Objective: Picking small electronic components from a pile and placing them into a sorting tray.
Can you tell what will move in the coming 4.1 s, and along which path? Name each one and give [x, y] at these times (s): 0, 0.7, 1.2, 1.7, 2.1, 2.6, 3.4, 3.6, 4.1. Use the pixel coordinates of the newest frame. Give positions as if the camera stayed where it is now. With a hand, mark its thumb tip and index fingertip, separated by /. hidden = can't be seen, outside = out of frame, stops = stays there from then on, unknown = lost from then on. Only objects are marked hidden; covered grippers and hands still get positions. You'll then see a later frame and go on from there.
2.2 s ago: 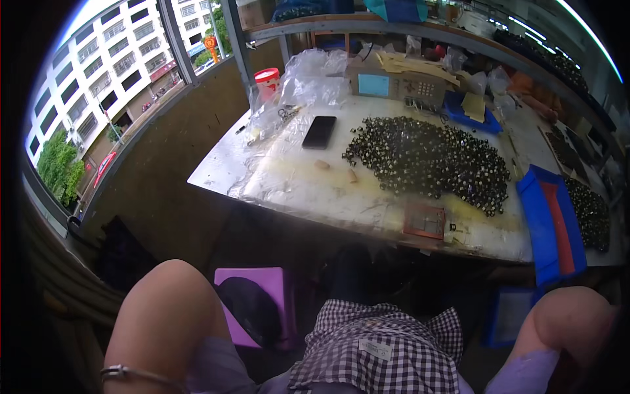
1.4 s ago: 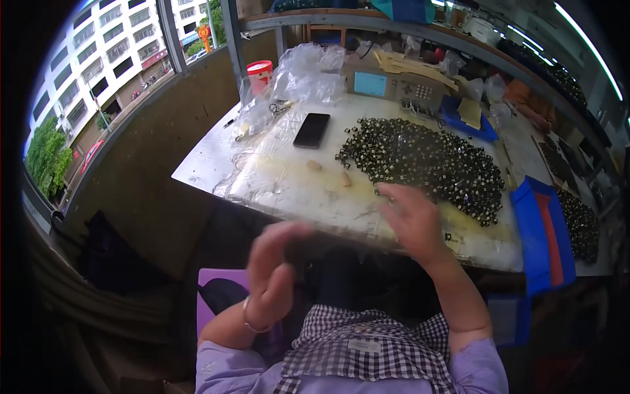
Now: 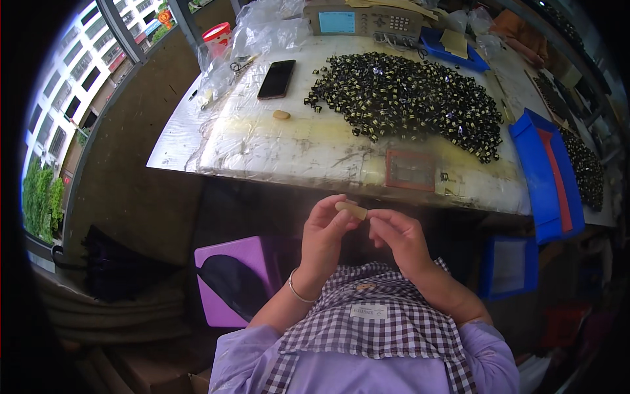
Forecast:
beige rubber finger cot: [351, 210] [362, 220] [365, 218] [385, 194] [369, 203] [381, 204] hidden hidden hidden
beige rubber finger cot: [282, 115] [282, 115] [282, 115] [351, 193] [358, 216] [364, 214] [301, 171] [266, 121] [276, 143]
left hand: [343, 211]/[343, 195] [349, 220]/[353, 204] [285, 124]/[281, 114] [345, 177]/[348, 180] [351, 203]/[354, 207] [339, 213]/[360, 215] [314, 191]/[309, 168] [282, 139]/[270, 119] [287, 164]/[274, 138]
right hand: [373, 221]/[363, 214] [375, 228]/[352, 223] [377, 220]/[355, 218] [378, 209]/[373, 192] [366, 217]/[360, 200] [375, 218]/[371, 200] [373, 263]/[372, 264] [378, 266]/[379, 265] [366, 204]/[365, 204]

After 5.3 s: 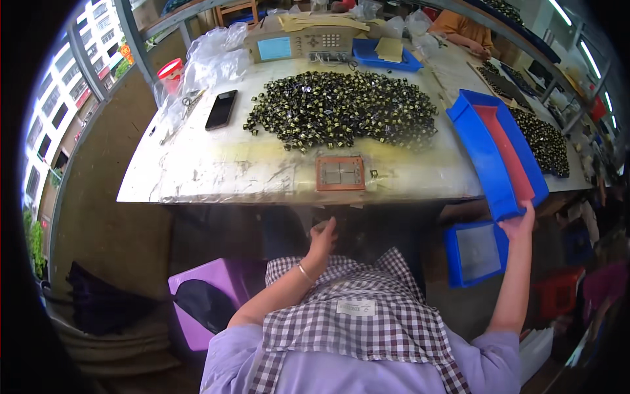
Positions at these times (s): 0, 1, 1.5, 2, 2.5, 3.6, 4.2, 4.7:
blue plastic bin with red liner: [498, 155] [332, 259] [335, 247] [330, 242] stops
small black and yellow component: [373, 173] [373, 173] [373, 173] [373, 173] hidden [342, 182] [344, 225] [344, 225]
left hand: [336, 221]/[330, 224] [258, 259]/[265, 260] [242, 233]/[253, 220] [349, 245]/[339, 208] [332, 154]/[329, 148] [334, 175]/[334, 163] [346, 181]/[345, 173] [309, 162]/[304, 156]
right hand: [523, 199]/[513, 194] [423, 247]/[406, 253] [398, 236]/[406, 216] [349, 211]/[343, 197] [371, 185]/[368, 173] [345, 180]/[347, 172] [360, 168]/[354, 155] [352, 183]/[348, 175]

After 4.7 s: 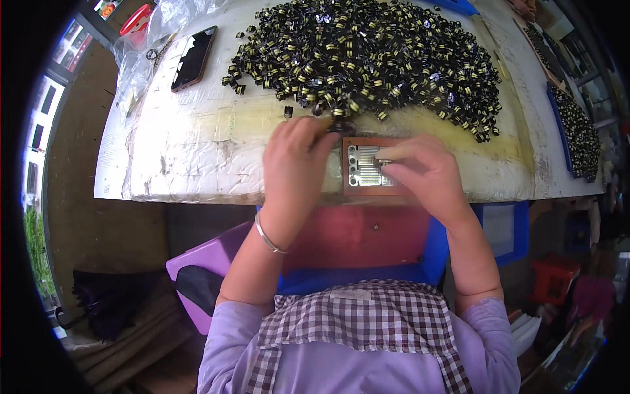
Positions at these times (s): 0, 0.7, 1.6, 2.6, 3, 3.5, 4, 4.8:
left hand: [329, 134]/[322, 125] [357, 150]/[351, 136] [363, 149]/[386, 126] [368, 160]/[370, 136] [353, 152]/[360, 136] [368, 161]/[373, 144] [382, 171]/[388, 158] [385, 168]/[390, 154]
right hand: [391, 169]/[387, 158] [397, 150]/[393, 134] [390, 170]/[387, 157] [397, 146]/[396, 129] [390, 163]/[385, 143] [400, 159]/[390, 141] [406, 156]/[398, 138] [406, 161]/[401, 143]

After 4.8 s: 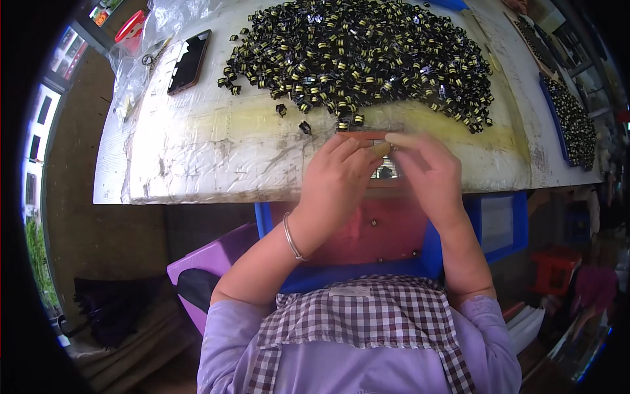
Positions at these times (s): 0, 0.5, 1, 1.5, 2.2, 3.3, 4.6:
left hand: [379, 162]/[384, 148] [378, 162]/[382, 149] [378, 160]/[383, 144] [350, 141]/[354, 123] [322, 143]/[317, 107] [362, 177]/[361, 130] [374, 161]/[384, 146]
right hand: [400, 154]/[394, 136] [398, 151]/[391, 136] [396, 151]/[393, 136] [378, 162]/[375, 151] [366, 163]/[365, 153] [374, 168]/[369, 146] [402, 147]/[404, 126]

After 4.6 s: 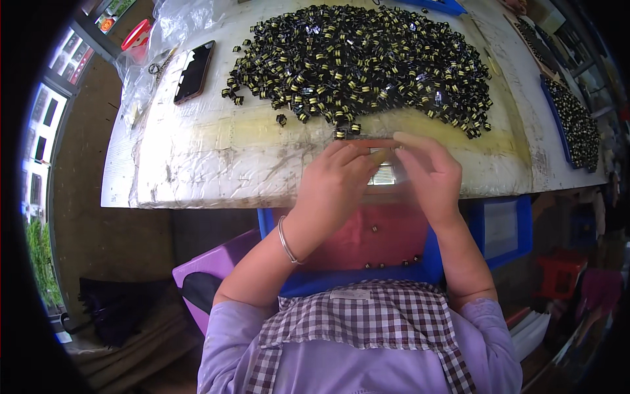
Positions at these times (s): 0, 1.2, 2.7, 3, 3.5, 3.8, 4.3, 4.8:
left hand: [372, 168]/[382, 154] [328, 159]/[328, 143] [343, 142]/[344, 126] [344, 144]/[342, 127] [339, 147]/[340, 117] [362, 169]/[368, 130] [360, 218]/[348, 138] [289, 181]/[333, 146]
right hand: [400, 155]/[401, 134] [370, 160]/[373, 145] [378, 167]/[373, 156] [378, 169]/[373, 157] [378, 194]/[377, 184] [391, 168]/[392, 149] [346, 170]/[337, 142] [327, 192]/[329, 164]

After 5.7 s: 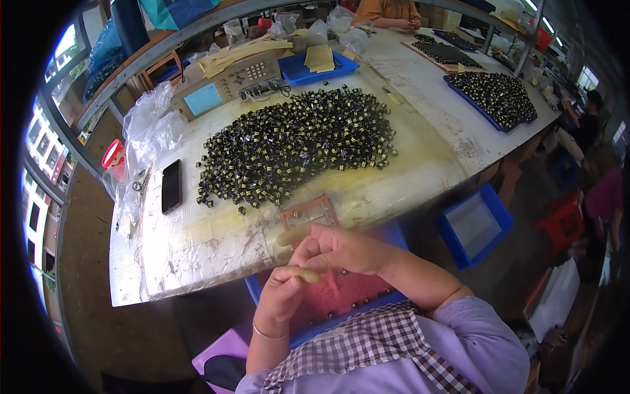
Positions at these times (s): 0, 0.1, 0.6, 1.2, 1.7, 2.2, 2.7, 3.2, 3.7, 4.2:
left hand: [289, 284]/[311, 279] [300, 276]/[319, 263] [289, 269]/[305, 220] [315, 263]/[289, 222] [297, 248]/[296, 220] [259, 237]/[269, 217] [267, 252]/[273, 241] [256, 211]/[211, 176] [309, 202]/[269, 162] [286, 211]/[254, 183]
right hand: [302, 270]/[281, 239] [306, 255]/[292, 216] [312, 246]/[312, 217] [301, 241]/[294, 222] [299, 247]/[286, 221] [300, 265]/[289, 229] [289, 286]/[270, 253] [373, 132]/[388, 124] [322, 147]/[333, 122] [311, 157]/[306, 135]

